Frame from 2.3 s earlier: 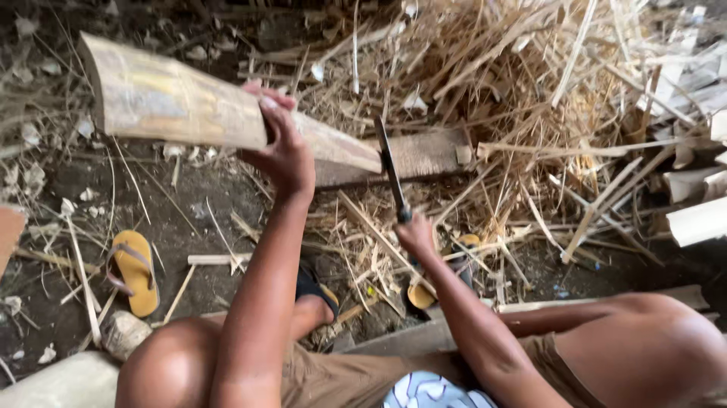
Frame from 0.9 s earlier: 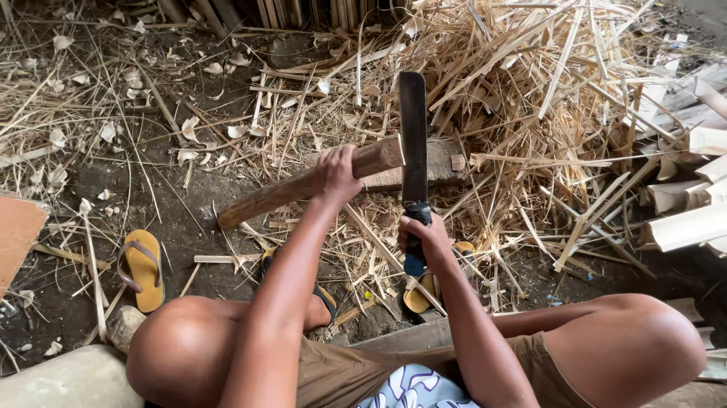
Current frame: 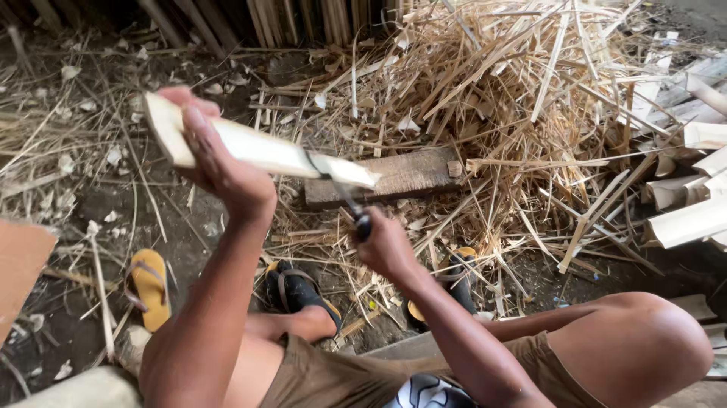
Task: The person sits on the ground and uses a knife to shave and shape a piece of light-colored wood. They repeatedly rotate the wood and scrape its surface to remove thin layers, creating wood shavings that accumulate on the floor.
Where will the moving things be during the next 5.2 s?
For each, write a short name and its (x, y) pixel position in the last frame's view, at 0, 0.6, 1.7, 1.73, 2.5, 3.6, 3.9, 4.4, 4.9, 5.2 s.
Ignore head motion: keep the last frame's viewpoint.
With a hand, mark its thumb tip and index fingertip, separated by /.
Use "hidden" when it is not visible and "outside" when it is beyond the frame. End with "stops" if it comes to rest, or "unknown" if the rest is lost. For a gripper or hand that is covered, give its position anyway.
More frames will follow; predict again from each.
split bamboo piece: (259, 150) (257, 140) (255, 152) (260, 155) (288, 91) (286, 107) (286, 99) (249, 117) (222, 121) (233, 126)
machete with blue handle: (341, 193) (371, 190) (354, 171) (355, 174) (370, 119) (380, 181) (369, 154) (390, 195) (370, 167) (367, 187)
left hand: (195, 115)/(191, 90) (226, 126)/(197, 97) (233, 150)/(210, 124) (234, 151)/(209, 122) (298, 79)/(270, 19) (299, 92)/(245, 36) (306, 97)/(250, 33) (224, 72)/(208, 49) (175, 65)/(167, 69) (181, 71)/(181, 69)
right hand: (359, 230)/(362, 221) (375, 219)/(376, 204) (375, 225)/(377, 216) (371, 227)/(372, 217) (378, 187)/(387, 173) (391, 224)/(395, 218) (382, 208)/(388, 207) (392, 232)/(397, 232) (382, 209)/(385, 207) (370, 222)/(373, 214)

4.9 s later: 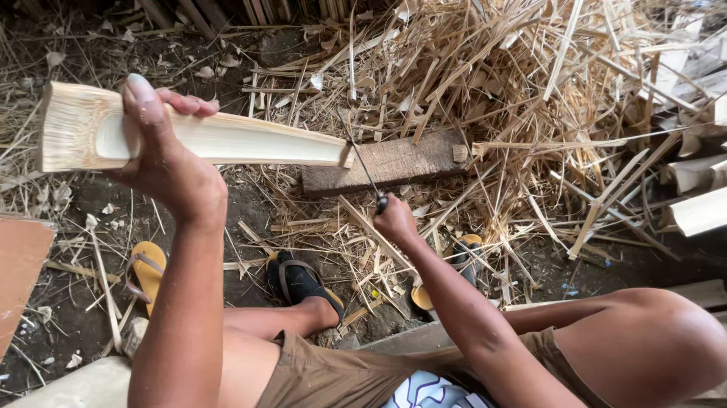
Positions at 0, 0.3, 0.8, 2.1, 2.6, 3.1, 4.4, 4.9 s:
split bamboo piece: (204, 137) (216, 141) (226, 131) (234, 130) (272, 115) (252, 107) (252, 103) (254, 115)
machete with blue handle: (366, 168) (364, 188) (309, 151) (388, 188) (362, 164) (379, 177) (382, 176) (397, 193)
left hand: (148, 83)/(143, 86) (156, 88)/(158, 84) (169, 80)/(166, 76) (193, 79)/(187, 70) (291, 109)/(253, 86) (272, 102)/(231, 76) (244, 66)/(147, 55) (287, 113)/(267, 86)
right hand: (380, 210)/(383, 207) (368, 224)/(371, 215) (336, 207)/(344, 201) (396, 235)/(399, 237) (377, 226)/(379, 226) (395, 224)/(395, 219) (391, 218)/(392, 214) (397, 231)/(401, 231)

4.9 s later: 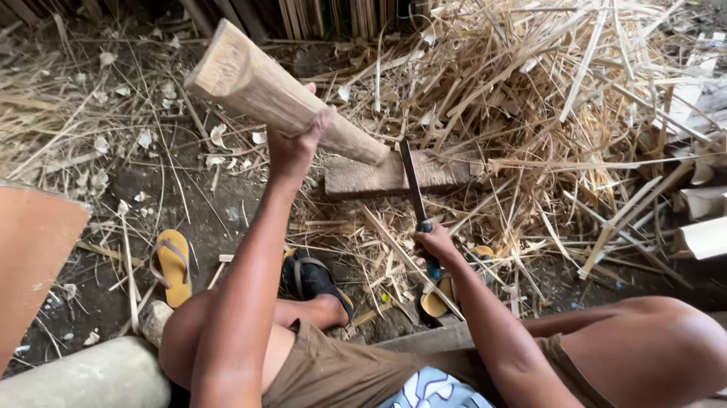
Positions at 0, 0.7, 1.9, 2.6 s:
split bamboo piece: (293, 109) (238, 123) stops
machete with blue handle: (416, 198) (388, 181) (492, 83) (428, 114)
left hand: (324, 109)/(307, 84) (281, 114)/(288, 115) (296, 113)/(286, 107) (291, 109)/(286, 103)
right hand: (413, 236)/(417, 235) (403, 230)/(409, 221) (412, 161)/(413, 160) (415, 179)/(415, 162)

